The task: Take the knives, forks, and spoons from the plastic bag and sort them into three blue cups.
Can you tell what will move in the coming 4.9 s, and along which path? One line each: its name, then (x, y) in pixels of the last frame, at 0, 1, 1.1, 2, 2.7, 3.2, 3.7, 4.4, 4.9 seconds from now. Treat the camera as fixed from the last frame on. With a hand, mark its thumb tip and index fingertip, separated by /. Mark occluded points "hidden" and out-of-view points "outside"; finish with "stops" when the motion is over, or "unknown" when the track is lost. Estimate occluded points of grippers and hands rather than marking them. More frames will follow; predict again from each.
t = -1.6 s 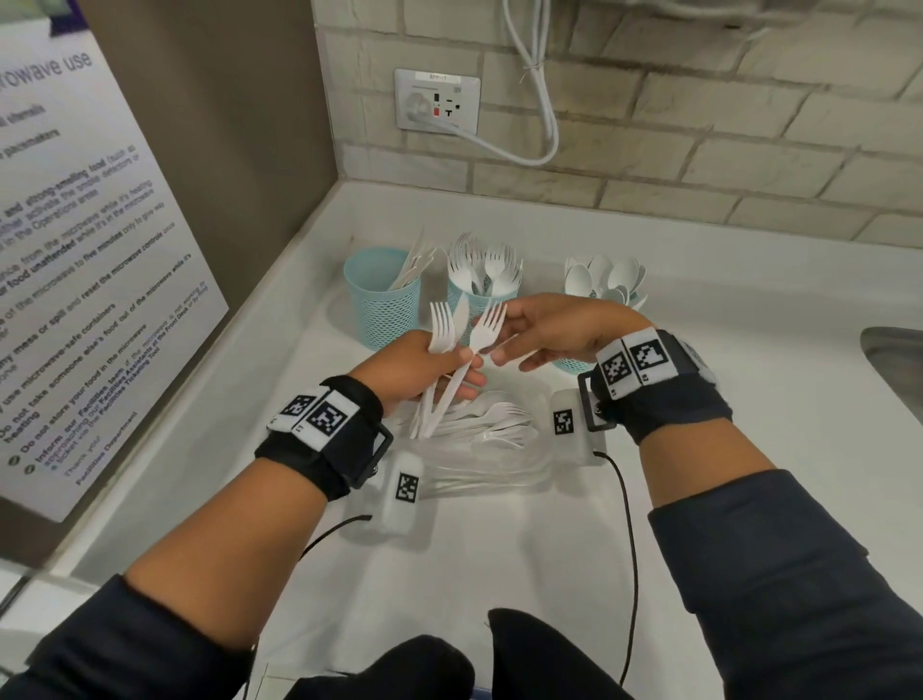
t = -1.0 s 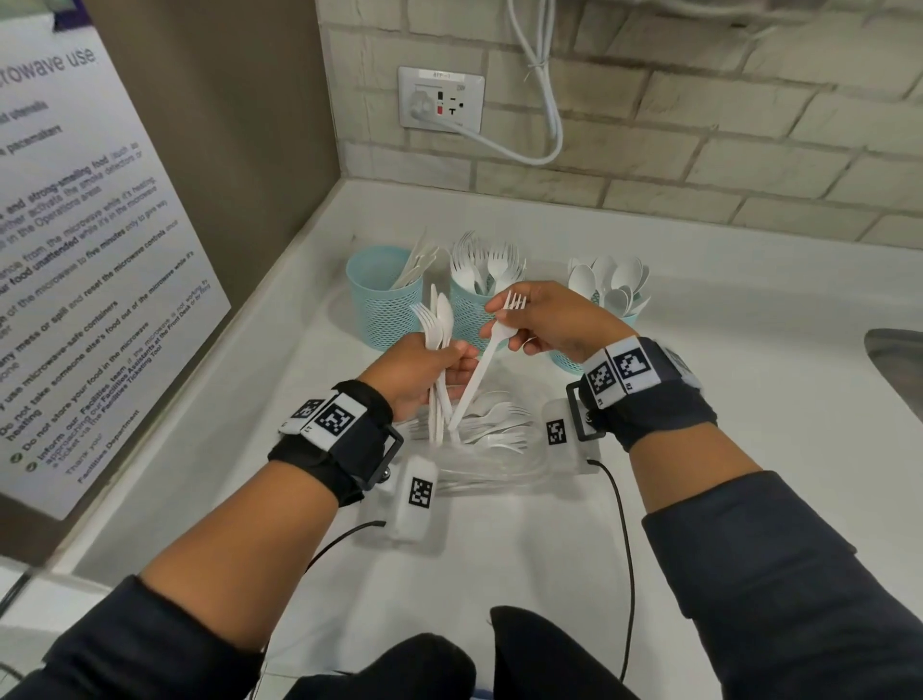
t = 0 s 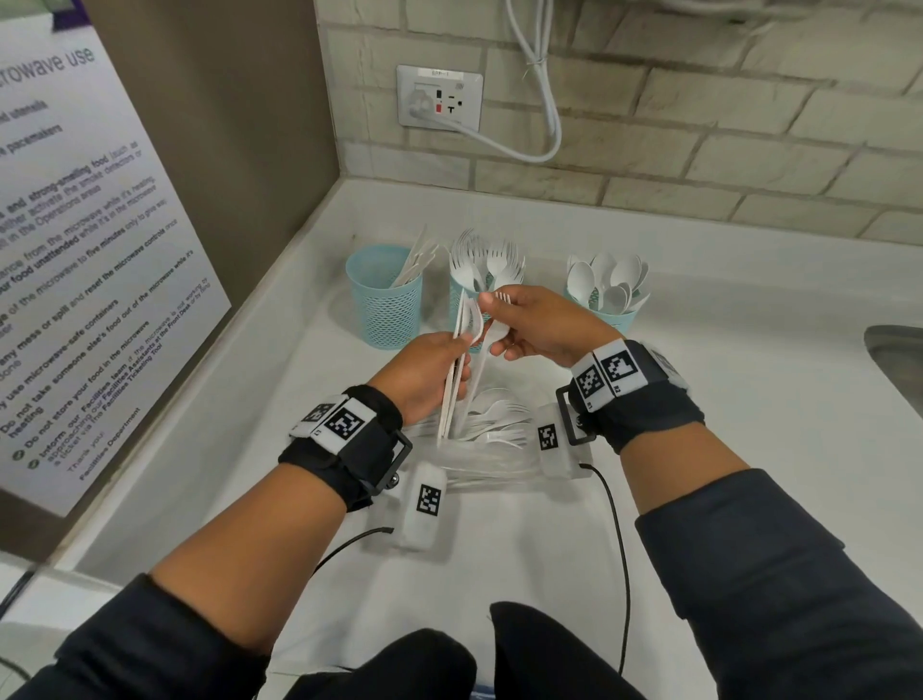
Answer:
bunch of white plastic cutlery: (456, 364) (436, 364) (434, 362) (437, 358) (431, 366) hidden hidden hidden hidden
white plastic fork: (483, 354) (501, 241) (500, 243) hidden hidden hidden hidden hidden hidden
white plastic knife: hidden hidden hidden hidden (433, 361) (428, 208) (394, 271) hidden hidden
white plastic spoon: hidden hidden hidden hidden hidden (400, 348) (398, 357) (505, 288) (635, 259)
left hand: (471, 331)/(480, 344) (453, 330)/(470, 342) (451, 329)/(468, 340) (445, 327)/(464, 334) (438, 331)/(450, 345) (405, 339)/(413, 334) (403, 346)/(412, 337) (482, 337)/(488, 338) (491, 427)/(478, 390)
right hand: (476, 291)/(472, 313) (530, 204)/(528, 204) (529, 199)/(527, 199) (441, 244)/(452, 247) (456, 306)/(453, 304) (460, 154)/(454, 143) (396, 248)/(390, 247) (518, 238)/(521, 246) (690, 214)/(677, 206)

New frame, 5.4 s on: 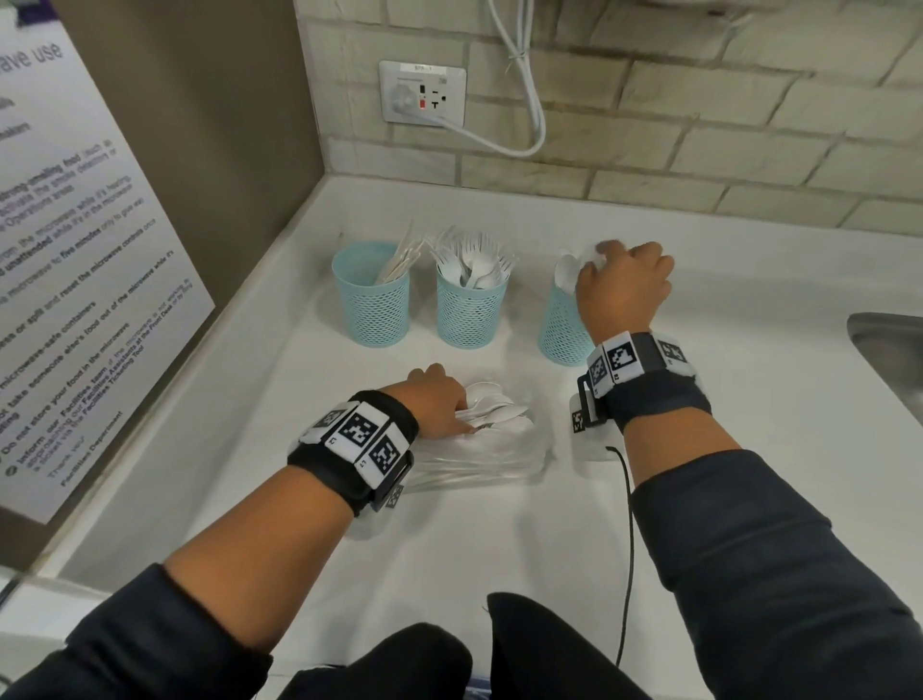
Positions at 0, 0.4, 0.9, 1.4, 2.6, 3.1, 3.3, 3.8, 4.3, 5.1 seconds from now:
bunch of white plastic forks: (486, 407) (485, 401) (468, 390) (472, 370) (458, 336) (453, 341) (446, 339) (450, 337) (459, 342) (472, 306)
white plastic spoon: hidden hidden (476, 387) (477, 371) (475, 343) (471, 342) (489, 315) (637, 215) (588, 274) hidden
left hand: (477, 428)/(462, 415) (471, 416)/(447, 419) (470, 401)/(463, 408) (477, 375)/(481, 375) (456, 321)/(482, 332) (455, 329)/(476, 343) (446, 332)/(469, 347) (456, 331)/(473, 348) (463, 337)/(481, 353) (467, 325)/(488, 336)
right hand: (597, 259)/(607, 247) (480, 333)/(492, 344) (520, 371)/(516, 367) (522, 363)/(506, 352) (472, 326)/(472, 301) (470, 321)/(473, 305) (503, 272)/(513, 266) (681, 149)/(668, 144) (602, 253)/(588, 254) (472, 266)/(480, 275)

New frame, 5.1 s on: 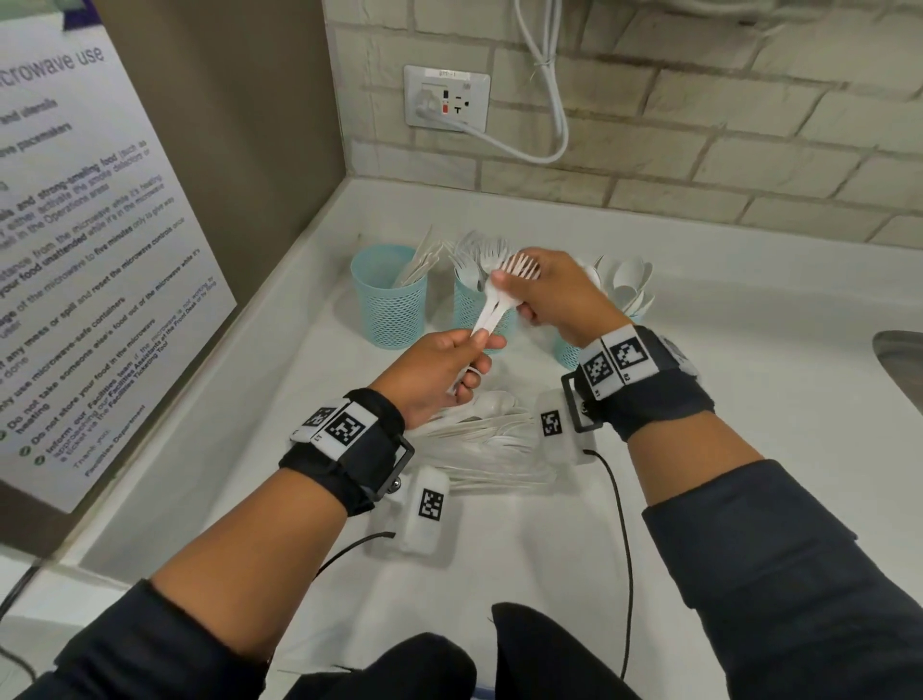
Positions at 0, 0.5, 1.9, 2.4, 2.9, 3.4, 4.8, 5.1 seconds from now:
bunch of white plastic forks: (490, 312) (534, 237) hidden hidden hidden hidden hidden hidden
bunch of white plastic cutlery: hidden hidden (494, 439) (488, 412) (499, 415) (515, 416) (499, 363) (484, 319)
white plastic spoon: hidden hidden hidden hidden hidden hidden (509, 362) (493, 314)
left hand: (485, 331)/(505, 343) (495, 430)/(488, 409) (498, 463)/(481, 427) (498, 424)/(478, 425) (503, 444)/(482, 432) (532, 455)/(505, 445) (525, 336)/(533, 344) (504, 284)/(513, 295)
right hand: (491, 273)/(499, 281) (563, 186)/(558, 195) (515, 415)/(516, 397) (539, 403)/(518, 385) (539, 404)/(519, 390) (547, 411)/(529, 399) (530, 334)/(515, 319) (489, 369)/(478, 362)

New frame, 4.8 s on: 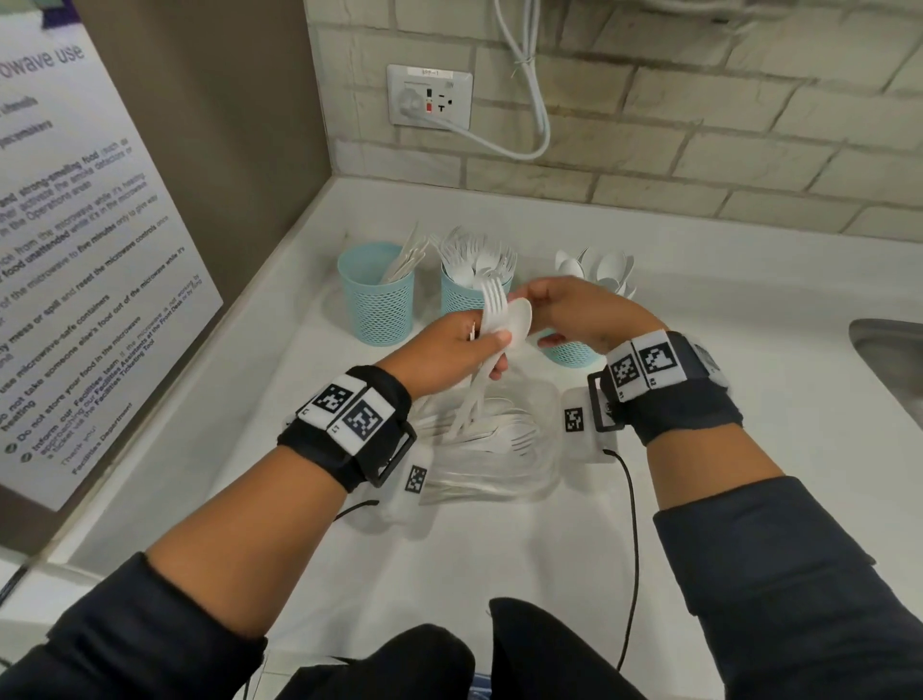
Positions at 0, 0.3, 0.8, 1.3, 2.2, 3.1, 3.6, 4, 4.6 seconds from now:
bunch of white plastic cutlery: (485, 355) (469, 312) (447, 316) (450, 331) (451, 347) stops
white plastic spoon: (495, 354) (478, 306) (451, 299) (454, 310) (478, 327) (632, 255) (594, 282) (592, 275) hidden
left hand: (510, 328)/(518, 335) (488, 277)/(497, 288) (441, 260)/(456, 268) (468, 310)/(481, 312) (463, 308)/(488, 327) (475, 310)/(497, 318) (483, 320)/(496, 317) (474, 317)/(488, 313) (472, 306)/(494, 310)
right hand: (516, 327)/(500, 312) (475, 361)/(465, 355) (437, 366)/(437, 383) (437, 368)/(432, 390) (480, 295)/(489, 262) (677, 191)/(672, 177) (610, 258)/(607, 288) (611, 242)/(610, 248) (483, 273)/(494, 225)

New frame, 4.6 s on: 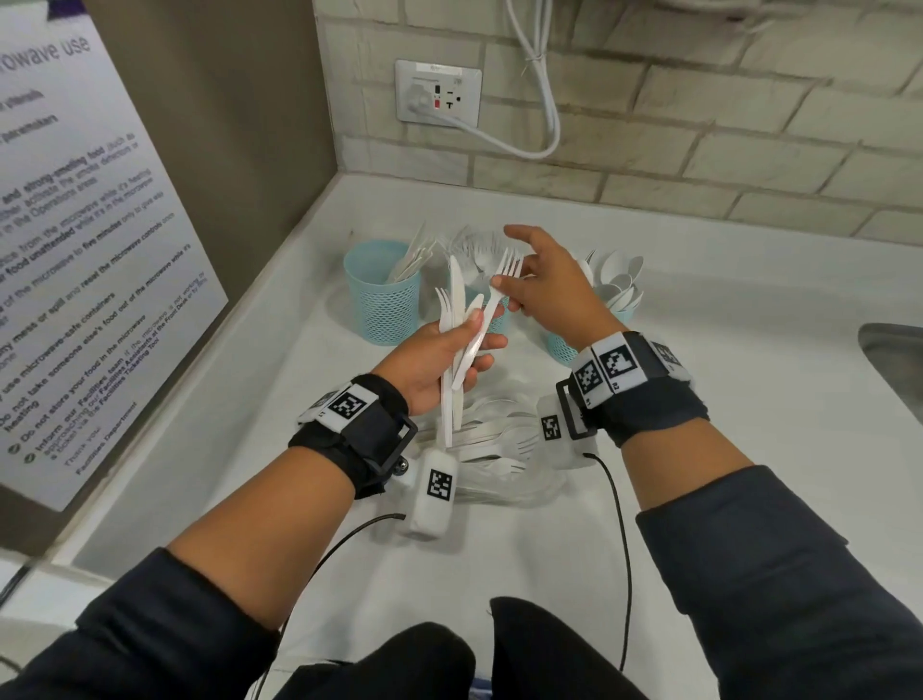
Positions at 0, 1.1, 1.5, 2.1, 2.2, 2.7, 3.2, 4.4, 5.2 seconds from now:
bunch of white plastic cutlery: (456, 349) (460, 363) (462, 366) (457, 365) (453, 366) (422, 373) (422, 381) (456, 369) (498, 327)
white plastic knives: (457, 315) (464, 323) (468, 327) (478, 311) (477, 314) (473, 189) (395, 255) (402, 261) (402, 261)
left hand: (481, 308)/(502, 311) (477, 324)/(500, 328) (478, 322)/(501, 331) (482, 325)/(498, 331) (482, 327)/(496, 337) (447, 322)/(470, 329) (440, 336)/(448, 342) (483, 322)/(497, 318) (510, 334)/(493, 315)
right hand: (492, 274)/(503, 225) (493, 289)/(487, 278) (475, 316)/(468, 304) (477, 284)/(474, 288) (473, 289)/(470, 291) (521, 138)/(525, 132) (401, 226)/(399, 228) (492, 308)/(494, 285) (504, 301)/(497, 288)

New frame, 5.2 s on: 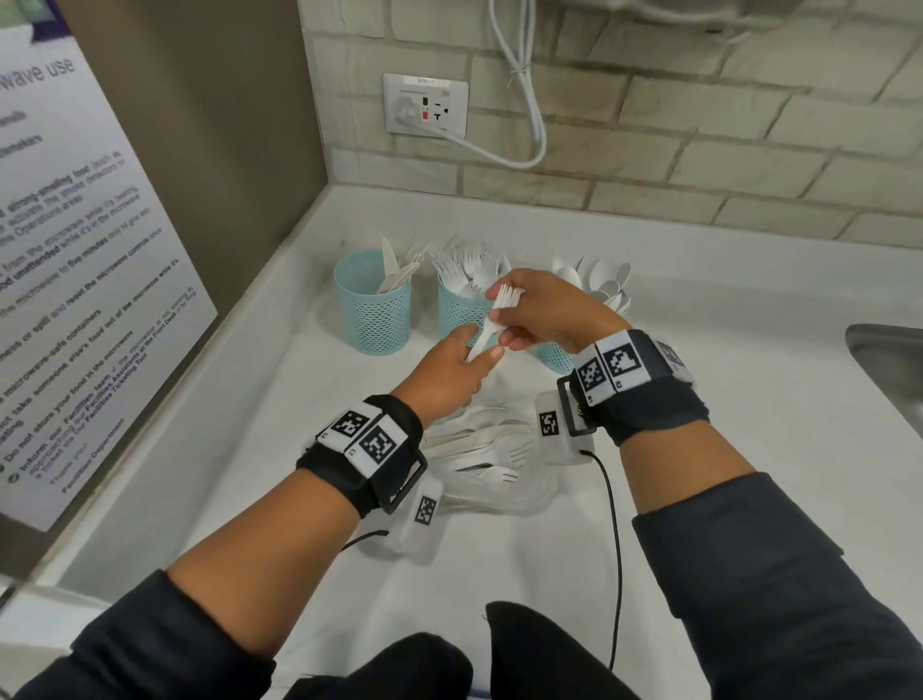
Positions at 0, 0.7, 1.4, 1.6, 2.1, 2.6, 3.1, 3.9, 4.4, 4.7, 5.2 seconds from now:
bunch of white plastic cutlery: (487, 335) (487, 263) (467, 275) hidden hidden hidden hidden hidden hidden hidden hidden
bunch of white plastic spoons and knives: hidden (475, 433) (471, 430) (471, 427) (479, 426) (479, 416) (480, 423) (474, 402) (462, 343) (462, 342) (458, 349)
left hand: (500, 342)/(484, 323) (464, 450)/(467, 411) (465, 446)/(456, 413) (464, 447)/(454, 420) (473, 443)/(457, 416) (472, 433)/(445, 422) (473, 442)/(454, 433) (481, 416)/(479, 427) (480, 337)/(487, 336) (480, 325)/(486, 326) (469, 330)/(481, 336)
right hand: (493, 309)/(486, 297) (515, 224)/(492, 202) (481, 245)/(488, 225) (528, 238)/(511, 238) (506, 376)/(489, 378) (521, 409)/(494, 379) (525, 398)/(501, 375) (522, 380)/(492, 365) (484, 316)/(486, 304) (484, 298)/(488, 279) (476, 307)/(483, 290)

